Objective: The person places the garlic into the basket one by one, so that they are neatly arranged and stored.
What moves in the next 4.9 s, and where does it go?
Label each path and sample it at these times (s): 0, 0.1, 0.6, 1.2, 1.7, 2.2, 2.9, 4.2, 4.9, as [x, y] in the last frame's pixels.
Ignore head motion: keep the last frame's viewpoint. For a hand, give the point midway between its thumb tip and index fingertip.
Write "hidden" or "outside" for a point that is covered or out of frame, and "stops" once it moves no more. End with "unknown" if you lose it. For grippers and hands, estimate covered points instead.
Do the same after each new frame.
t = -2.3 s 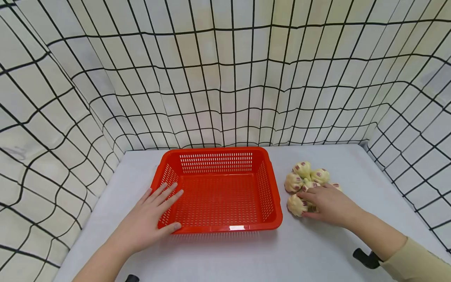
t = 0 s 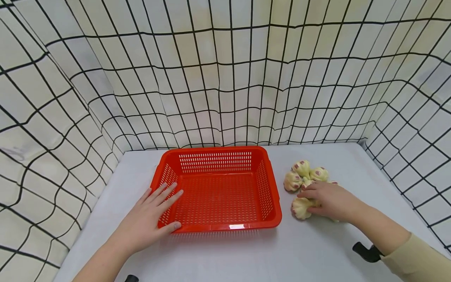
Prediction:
garlic bulb: [302, 208] [301, 207] [303, 205] [304, 194] [297, 176] [277, 162] [250, 159] [248, 175] [248, 175]
right hand: [293, 205] [295, 205] [299, 203] [298, 189] [290, 167] [269, 154] [239, 151] [239, 167] [236, 163]

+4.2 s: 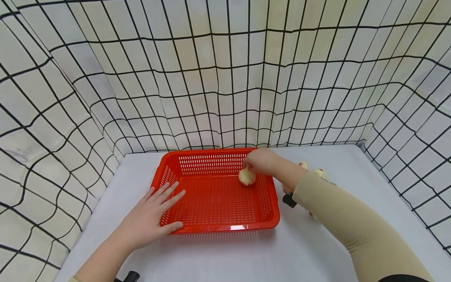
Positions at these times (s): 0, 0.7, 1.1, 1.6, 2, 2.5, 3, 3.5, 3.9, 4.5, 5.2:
garlic bulb: [320, 212] [320, 212] [320, 212] [320, 212] [320, 212] [320, 212] [320, 210] [318, 211] [315, 213] [310, 212] [307, 211]
right hand: [238, 169] [235, 165] [241, 160] [260, 164] [284, 177] [309, 197] [309, 208] [307, 210] [303, 212] [298, 212] [294, 208]

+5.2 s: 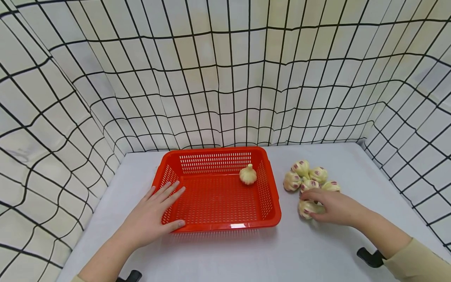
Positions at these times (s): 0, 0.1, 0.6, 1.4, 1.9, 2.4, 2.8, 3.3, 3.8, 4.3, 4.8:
garlic bulb: [308, 209] [307, 209] [309, 210] [311, 211] [311, 211] [311, 210] [312, 199] [297, 178] [273, 169] [254, 174] [252, 187]
right hand: [295, 207] [294, 207] [293, 209] [296, 210] [304, 204] [306, 201] [307, 191] [295, 171] [268, 160] [246, 165] [242, 180]

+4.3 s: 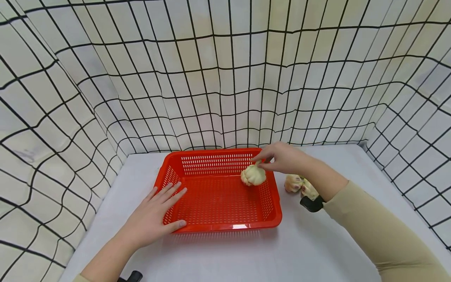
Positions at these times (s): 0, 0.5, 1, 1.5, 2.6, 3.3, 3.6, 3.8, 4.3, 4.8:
garlic bulb: [255, 175] [253, 188] [252, 193] stops
right hand: [247, 166] [243, 181] [242, 186] [241, 186] [245, 186] [243, 180] [251, 174] [260, 173] [287, 179] [318, 192]

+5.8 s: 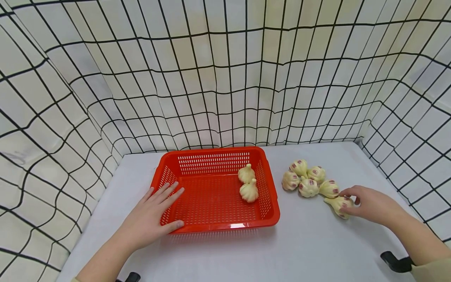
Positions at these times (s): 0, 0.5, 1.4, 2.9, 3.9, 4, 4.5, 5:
garlic bulb: [341, 206] [341, 210] [322, 208] [315, 208] [315, 209] [315, 208] [315, 209] [312, 198]
right hand: [329, 205] [329, 209] [312, 205] [309, 206] [303, 197] [302, 197] [303, 199] [304, 188]

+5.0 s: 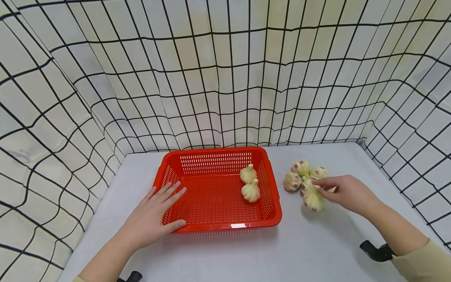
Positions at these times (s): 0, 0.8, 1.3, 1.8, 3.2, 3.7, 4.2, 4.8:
garlic bulb: [314, 198] [280, 176] [259, 185] [255, 201] [253, 211] stops
right hand: [306, 189] [273, 166] [251, 177] [245, 193] [249, 189] [266, 178] [297, 180] [320, 187]

